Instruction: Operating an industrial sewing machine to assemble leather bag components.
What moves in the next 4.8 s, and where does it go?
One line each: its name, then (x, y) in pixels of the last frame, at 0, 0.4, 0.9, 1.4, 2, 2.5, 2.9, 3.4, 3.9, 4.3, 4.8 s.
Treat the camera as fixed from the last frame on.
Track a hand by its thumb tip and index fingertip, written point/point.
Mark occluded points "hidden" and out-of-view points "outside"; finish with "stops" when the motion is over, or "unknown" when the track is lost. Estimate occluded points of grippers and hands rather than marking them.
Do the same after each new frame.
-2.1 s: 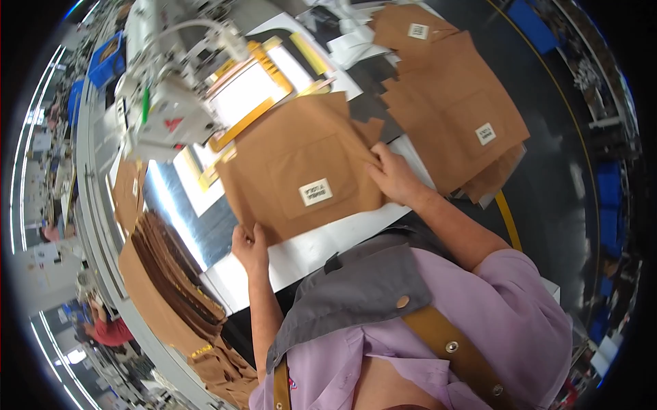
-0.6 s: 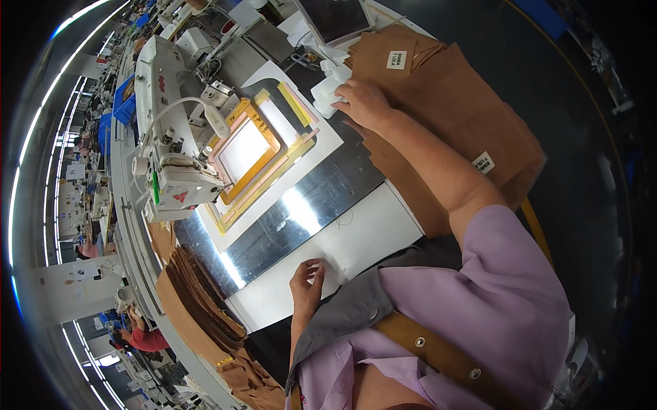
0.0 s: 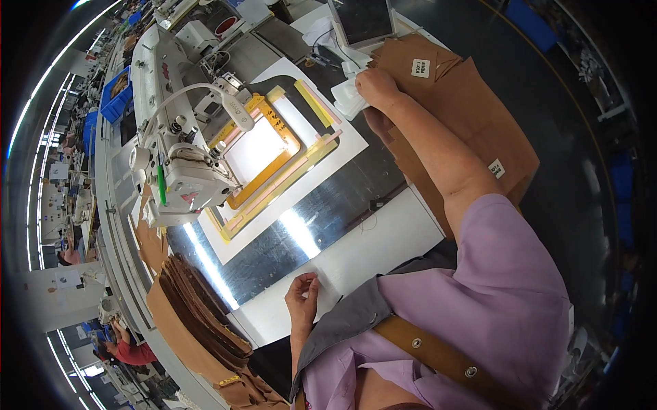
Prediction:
translucent white strip: (351, 94) (340, 131) (279, 195) (270, 197) (277, 190) (277, 191) (279, 189) hidden hidden hidden hidden
left hand: (315, 281)/(313, 277) (299, 237)/(298, 234) (260, 210)/(263, 209) (251, 211)/(246, 209) (293, 206)/(262, 186) (295, 210)/(263, 190) (296, 208)/(262, 189) (296, 201)/(263, 186) (300, 198)/(266, 184) (296, 198)/(260, 185) (276, 202)/(244, 198)
right hand: (360, 85)/(361, 86) (326, 159)/(327, 155) (302, 216)/(290, 193) (295, 215)/(289, 183) (293, 206)/(287, 172) (290, 204)/(287, 170) (294, 203)/(289, 168) (300, 191)/(299, 158) (303, 184)/(302, 150) (302, 183)/(302, 149) (296, 179)/(306, 143)

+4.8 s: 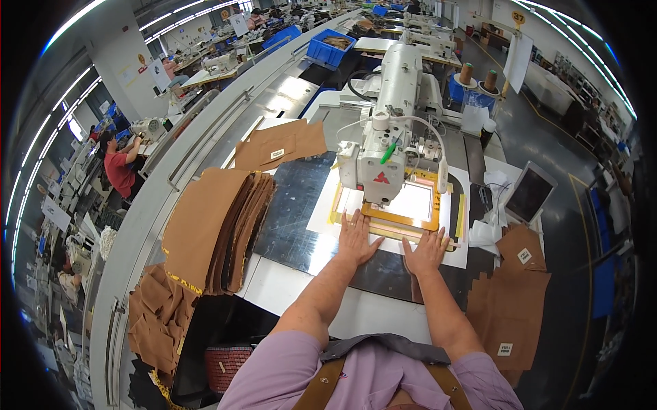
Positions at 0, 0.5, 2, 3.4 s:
plain brown panel: (200, 225) (200, 225) (196, 209) (390, 275)
yellow leopard-print fabric: hidden hidden (226, 203) (197, 217)
left hand: (383, 238)/(366, 213) (214, 227)/(206, 225) (212, 210)/(204, 207) (201, 233)/(201, 233)
right hand: (406, 241)/(431, 230) (421, 236)/(447, 227) (425, 271)/(435, 257) (389, 277)/(392, 253)

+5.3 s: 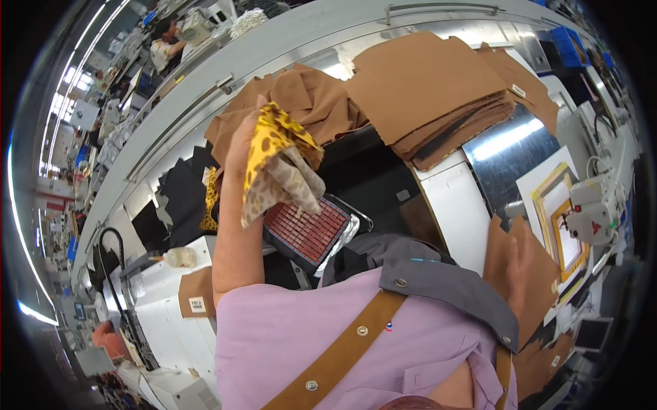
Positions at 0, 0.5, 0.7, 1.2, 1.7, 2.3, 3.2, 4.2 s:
yellow leopard-print fabric: (277, 159) (416, 198) (442, 219) (456, 241) (456, 245) (454, 237) (460, 230) (453, 238)
left hand: (251, 100)/(272, 105) (400, 142)/(402, 138) (435, 215)/(445, 171) (436, 198)/(437, 194) (432, 219)/(429, 215) (444, 227)/(453, 222) (434, 227)/(438, 224) (439, 203)/(437, 192)
right hand: (512, 247)/(522, 230) (455, 187)/(452, 180) (456, 200)/(456, 203) (463, 229)/(465, 231) (465, 231)/(464, 229) (456, 234)/(466, 229) (469, 207)/(462, 217) (466, 212)/(459, 219)

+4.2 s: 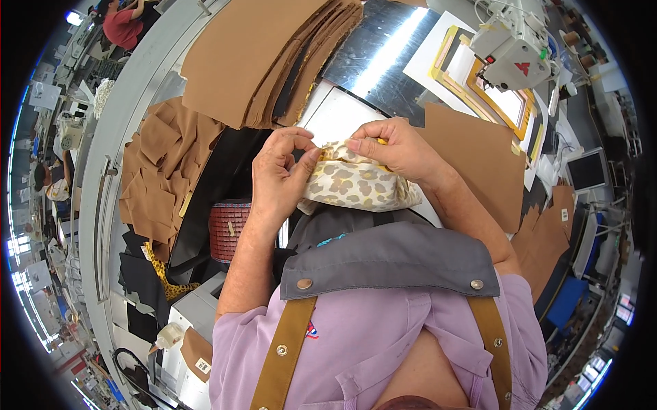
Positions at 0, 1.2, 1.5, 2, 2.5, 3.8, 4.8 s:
yellow leopard-print fabric: (354, 179) (332, 170) (332, 154) (294, 150) (276, 180) (178, 229) (133, 271)
left hand: (317, 154)/(310, 144) (293, 187)/(274, 155) (261, 205)/(249, 179) (187, 219)/(177, 219) (181, 226)/(174, 235) (141, 229)/(141, 226) (246, 201)/(242, 193)
right hand: (346, 147)/(348, 156) (374, 113)/(373, 121) (403, 66)/(397, 79) (413, 56)/(406, 69) (400, 67)/(392, 78) (291, 149)/(285, 146) (363, 159)/(361, 161)

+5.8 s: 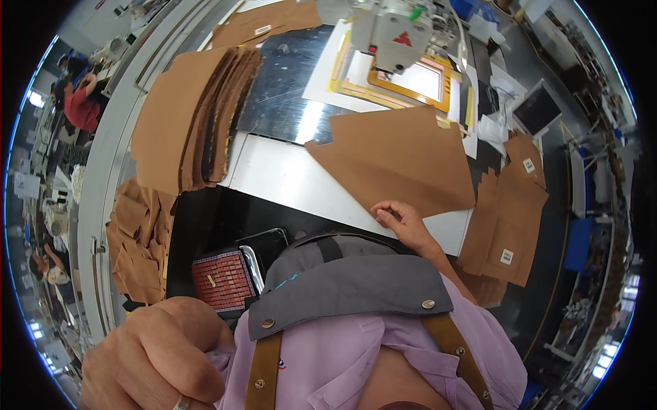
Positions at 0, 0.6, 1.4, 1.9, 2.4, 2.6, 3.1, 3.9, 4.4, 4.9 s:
plain brown panel: (400, 159) (391, 158) (387, 167) (399, 165) (404, 158) (389, 155) (398, 144) (408, 129) (426, 127) (425, 137)
right hand: (381, 213)/(375, 210) (457, 186)/(452, 182) (422, 125)/(433, 117) (419, 132)/(429, 128) (410, 131)/(413, 102) (414, 142)/(413, 135) (439, 132)/(445, 144) (447, 107)/(449, 111) (452, 129)/(455, 130) (427, 118)/(434, 111)

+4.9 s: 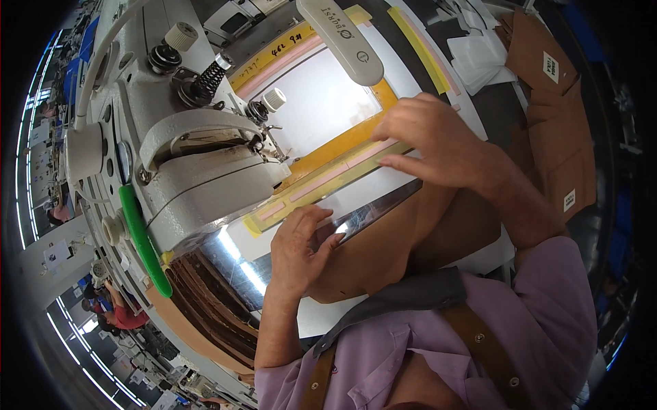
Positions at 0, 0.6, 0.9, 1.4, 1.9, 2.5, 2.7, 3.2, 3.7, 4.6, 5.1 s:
left hand: (339, 237)/(328, 213) (337, 212)/(285, 181) (322, 218)/(285, 197) (311, 211)/(285, 197) (323, 212)/(295, 188) (322, 209)/(296, 185) (321, 210)/(293, 185) (330, 211)/(295, 181) (339, 216)/(313, 179) (350, 207)/(301, 172) (354, 204)/(301, 165)
right hand: (385, 163)/(384, 138) (375, 196)/(373, 142) (368, 190)/(360, 154) (301, 180)/(300, 159) (308, 165)/(318, 147) (305, 140)/(352, 113) (316, 108)/(340, 93) (415, 166)/(405, 125) (416, 165)/(407, 120) (401, 176)/(391, 128) (387, 188)/(377, 134)

